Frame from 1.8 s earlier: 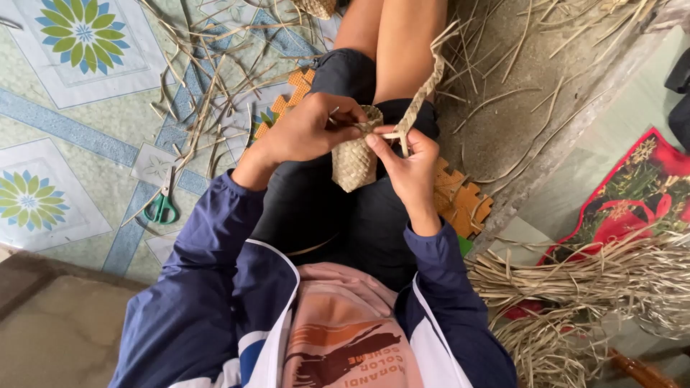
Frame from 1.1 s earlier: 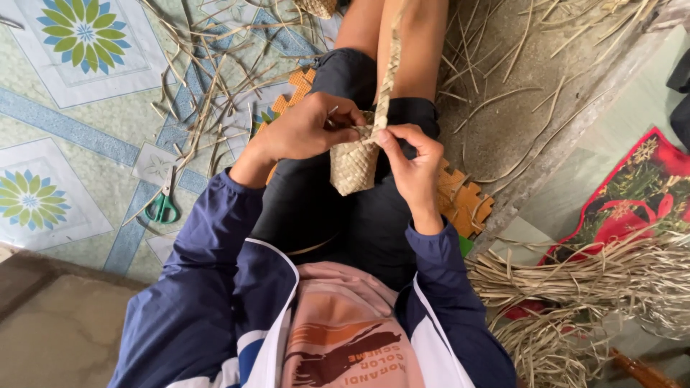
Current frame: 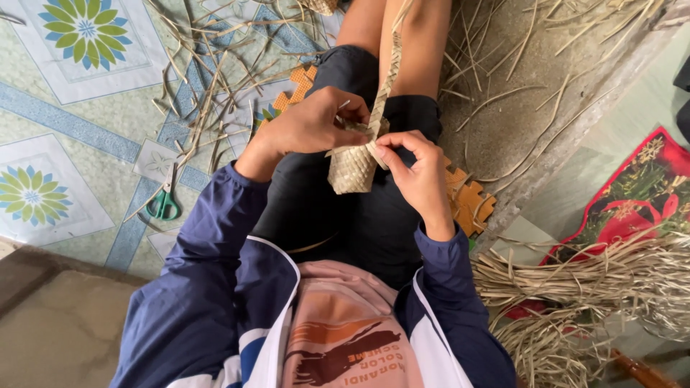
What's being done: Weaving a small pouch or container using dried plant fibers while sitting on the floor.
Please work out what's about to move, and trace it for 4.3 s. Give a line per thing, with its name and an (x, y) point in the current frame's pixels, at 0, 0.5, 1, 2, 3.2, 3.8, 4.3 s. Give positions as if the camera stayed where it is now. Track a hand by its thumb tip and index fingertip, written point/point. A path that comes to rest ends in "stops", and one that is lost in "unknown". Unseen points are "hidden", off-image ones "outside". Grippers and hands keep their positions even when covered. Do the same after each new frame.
small woven straw pouch with braided strap: (354, 164) (349, 173) (361, 125) (361, 117) (358, 133) (358, 135) (350, 145)
pink-handled weaving needle: hidden hidden (302, 166) (294, 125) hidden hidden (326, 114)
left hand: (366, 138)/(366, 129) (375, 144)/(375, 137) (391, 159)/(363, 154) (378, 130)/(368, 141) (345, 152)/(347, 131) (356, 145)/(358, 138) (351, 128)/(342, 129)
right hand: (374, 149)/(375, 145) (372, 158)/(385, 151) (380, 125)/(394, 129) (379, 128)/(378, 111) (375, 124)/(369, 113) (373, 132)/(367, 122) (381, 129)/(379, 114)

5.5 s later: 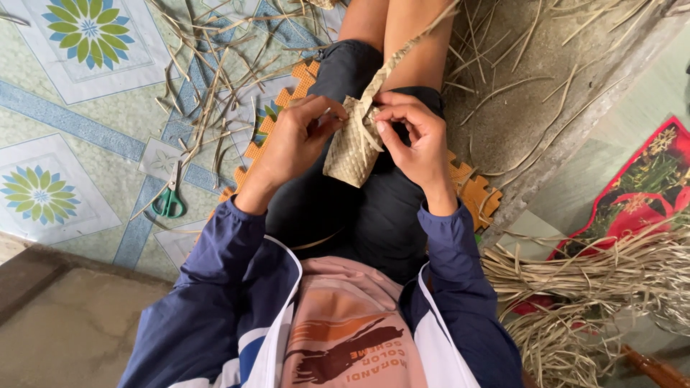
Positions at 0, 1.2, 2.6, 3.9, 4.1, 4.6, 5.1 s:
small woven straw pouch with braided strap: (353, 148) (361, 163) (349, 169) (352, 164) (359, 145) (347, 177) (348, 184)
pink-handled weaving needle: (327, 115) hidden (373, 120) (273, 159) (292, 185) (323, 154) (356, 121)
left hand: (340, 120)/(345, 113) (369, 136)/(352, 129) (380, 142)/(363, 146) (359, 149)/(344, 123) (370, 174)/(347, 152) (357, 160)/(363, 122) (357, 154)/(367, 134)
right hand: (374, 120)/(374, 116) (375, 141)/(376, 144) (374, 152)/(372, 148) (375, 144)/(376, 135) (371, 143)/(374, 135) (373, 147)/(374, 144) (375, 157)/(378, 151)

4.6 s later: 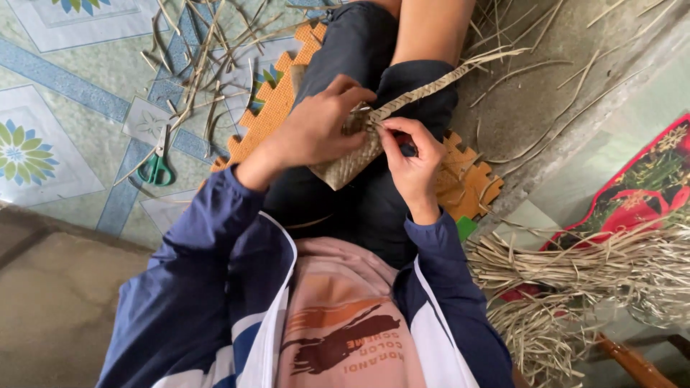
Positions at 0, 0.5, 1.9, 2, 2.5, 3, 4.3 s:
small woven straw pouch with braided strap: (349, 158) (351, 166) (351, 172) (351, 172) (352, 174) (347, 174) (353, 177)
pink-handled weaving needle: (325, 131) (363, 97) (371, 116) (371, 117) (370, 119) (366, 114) (363, 135)
left hand: (361, 140)/(370, 98) (362, 134)/(374, 112) (367, 140)/(378, 113) (366, 140)/(379, 115) (368, 144)/(379, 120) (363, 144)/(378, 122) (372, 143)/(384, 125)
right hand: (380, 127)/(382, 125) (381, 138)/(385, 132) (372, 147)/(370, 140) (371, 146)/(367, 141) (376, 150)/(368, 144) (375, 156)/(369, 152) (378, 139)/(389, 144)

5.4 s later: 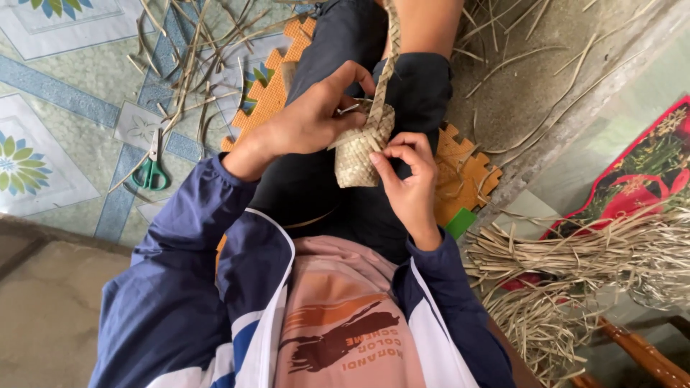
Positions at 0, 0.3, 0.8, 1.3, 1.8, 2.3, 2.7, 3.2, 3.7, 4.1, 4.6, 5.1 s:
small woven straw pouch with braided strap: (361, 151) (360, 150) (349, 159) (346, 163) (345, 164) (341, 168) (339, 151) (367, 76) (365, 77) (365, 74) (359, 76) (360, 84)
pink-handled weaving needle: (349, 107) (345, 107) (357, 104) (363, 100) (364, 101) (363, 104) (380, 112) (276, 139) (277, 137) (272, 138) (279, 132) hidden
left hand: (359, 118)/(370, 93) (364, 117)/(371, 93) (359, 132)/(366, 95) (365, 137)/(371, 98) (362, 134)/(371, 98) (361, 138)/(375, 104) (372, 124)/(385, 96) (362, 109)/(361, 94) (354, 108)/(368, 108) (347, 105)/(361, 108) (353, 107)/(369, 107) (372, 135)/(365, 126)
right hand: (372, 157)/(382, 158) (379, 157)/(384, 156) (377, 164)/(378, 165) (369, 140)/(374, 135) (371, 137)/(374, 136) (371, 141)/(377, 137) (377, 152)/(386, 115) (399, 101)/(410, 137) (396, 102)/(397, 137) (397, 111)/(399, 145) (393, 104)/(394, 137) (389, 106)/(387, 126)

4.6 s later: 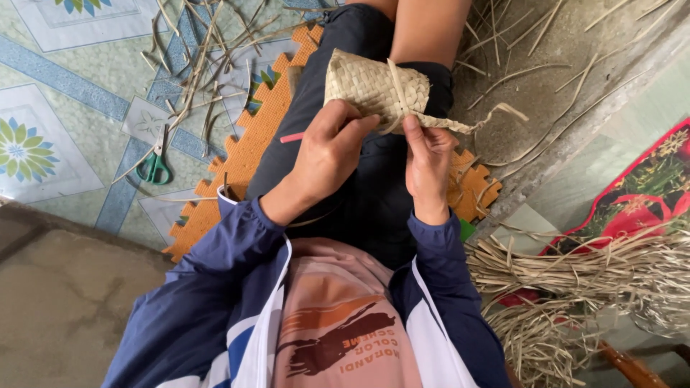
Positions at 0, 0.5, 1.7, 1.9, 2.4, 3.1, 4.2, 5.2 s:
small woven straw pouch with braided strap: (375, 87) (375, 95) (394, 97) (382, 106) (374, 96) (381, 89) (380, 86) (388, 75)
pink-handled weaving needle: (295, 137) hidden (364, 180) hidden hidden hidden hidden (410, 76)
left hand: (368, 117)/(384, 118) (383, 145)/(377, 135) (405, 126)/(389, 118) (392, 146)/(370, 142) (376, 133)/(372, 140) (374, 122)/(376, 129) (378, 123)/(378, 118) (390, 90)/(413, 54)
right hand: (406, 116)/(405, 148) (402, 118)/(398, 137) (409, 105)/(413, 106) (410, 102)/(415, 103) (408, 107)/(402, 98) (419, 112)/(429, 94) (414, 77)/(426, 77) (410, 102)/(424, 88)

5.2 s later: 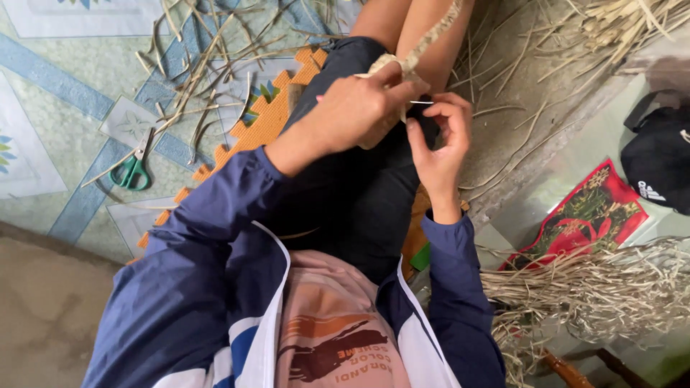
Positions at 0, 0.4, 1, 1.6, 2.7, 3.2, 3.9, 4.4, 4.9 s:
small woven straw pouch with braided strap: (395, 99) (377, 118) (366, 130) (368, 130) (367, 146) (363, 149) (365, 153) (361, 152) (361, 158)
pink-handled weaving needle: (415, 102) (382, 78) (401, 96) (402, 77) (378, 80) (383, 96) (385, 102) (348, 137) (347, 139)
left hand: (395, 112)/(421, 84) (379, 100)/(391, 87) (382, 89)/(389, 82) (390, 87)/(400, 76) (376, 119)/(384, 110) (373, 130)/(375, 129) (387, 120)/(376, 134) (355, 151)/(342, 146) (357, 151)/(344, 162)
right hand: (410, 125)/(425, 114) (385, 90)/(408, 61) (386, 116)/(406, 73) (387, 132)/(394, 114) (394, 143)/(391, 135) (418, 135)/(424, 117) (387, 121)/(393, 125) (385, 142)/(382, 115) (377, 148)/(384, 114)

